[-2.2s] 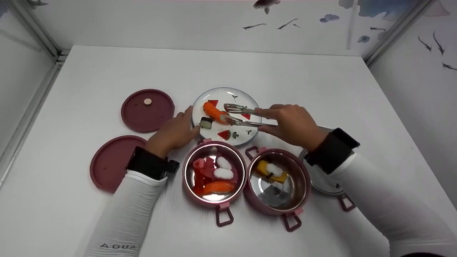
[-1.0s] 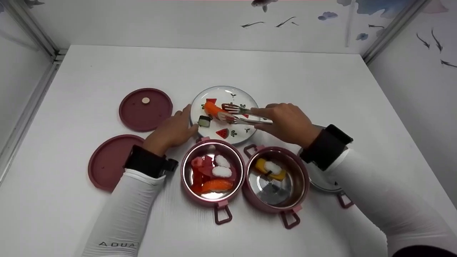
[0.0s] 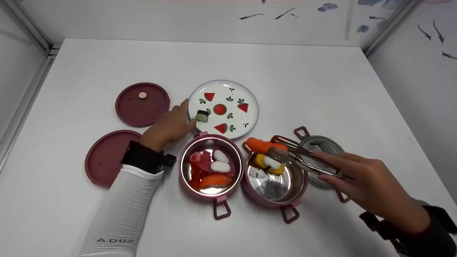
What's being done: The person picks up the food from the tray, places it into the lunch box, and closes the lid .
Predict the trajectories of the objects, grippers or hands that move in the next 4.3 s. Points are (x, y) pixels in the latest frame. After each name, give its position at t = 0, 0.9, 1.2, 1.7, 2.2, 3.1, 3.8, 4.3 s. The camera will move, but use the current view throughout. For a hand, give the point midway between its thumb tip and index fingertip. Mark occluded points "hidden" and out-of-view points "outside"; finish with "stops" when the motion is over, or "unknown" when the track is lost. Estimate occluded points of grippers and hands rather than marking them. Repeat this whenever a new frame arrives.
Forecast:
metal tongs: (314, 162) (315, 172) (304, 158) (257, 118) (245, 115) (250, 117) (311, 164) (310, 179)
orange salmon sushi: (266, 146) (270, 191) stops
cucumber maki roll: (202, 116) (202, 116) (202, 116) (202, 116) (202, 116) (209, 114) (264, 150) (256, 171)
right hand: (320, 168) (322, 176) (306, 162) (262, 121) (244, 119) (251, 121) (317, 171) (318, 184)

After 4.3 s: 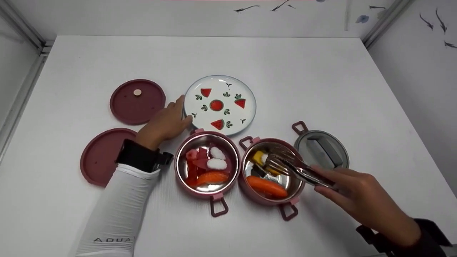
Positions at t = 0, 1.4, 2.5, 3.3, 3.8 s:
metal tongs: (308, 175) (351, 115) (353, 120) (363, 126) (363, 126)
maroon round lid: (138, 101) (138, 101) (138, 101) (141, 101) (159, 102)
left hand: (191, 107) (192, 107) (191, 107) (162, 121) (167, 117)
right hand: (316, 180) (348, 108) (346, 108) stops

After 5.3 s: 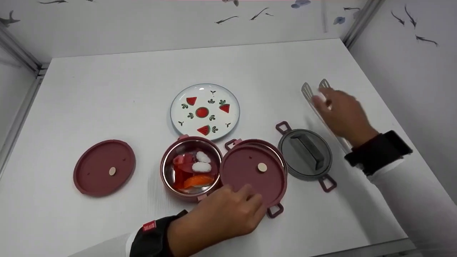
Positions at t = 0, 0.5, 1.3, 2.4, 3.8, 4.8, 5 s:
maroon round lid: (253, 175) (256, 171) (255, 169) (253, 171) (248, 165) (257, 139) (258, 135)
maroon steel-lined lunch box tier: (255, 171) (255, 171) (255, 171) (255, 171) (255, 171) (257, 144) (257, 140)
left hand: (261, 208) (262, 202) (261, 202) (243, 172) (242, 165) (130, 136) (124, 140)
right hand: (317, 96) (256, 149) (259, 151) (254, 172) unknown

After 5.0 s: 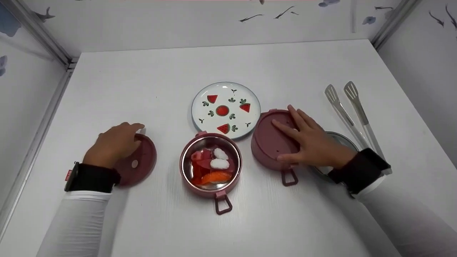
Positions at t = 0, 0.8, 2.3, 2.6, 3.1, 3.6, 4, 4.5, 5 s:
maroon round lid: (129, 160) (140, 160) (210, 163) (211, 162) (213, 163) (212, 163) (212, 163) (213, 163) (216, 164)
left hand: (146, 135) (140, 137) (199, 137) (202, 139) (217, 134) (220, 136) (221, 137) (218, 136) (215, 139)
right hand: (278, 141) (278, 140) (214, 167) (214, 168) (211, 163) (211, 163) (211, 164) (211, 163) (214, 171)

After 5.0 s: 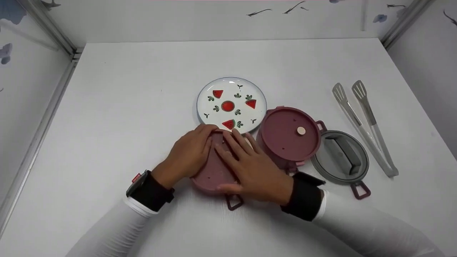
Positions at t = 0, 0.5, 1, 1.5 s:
maroon round lid: (221, 160) (220, 160) (228, 168) (230, 169)
pink steel-lined lunch box tier: (221, 163) (220, 164) (228, 172) (230, 173)
left hand: (220, 135) (218, 135) (209, 154) (217, 143)
right hand: (219, 167) (232, 183) (255, 178) (275, 174)

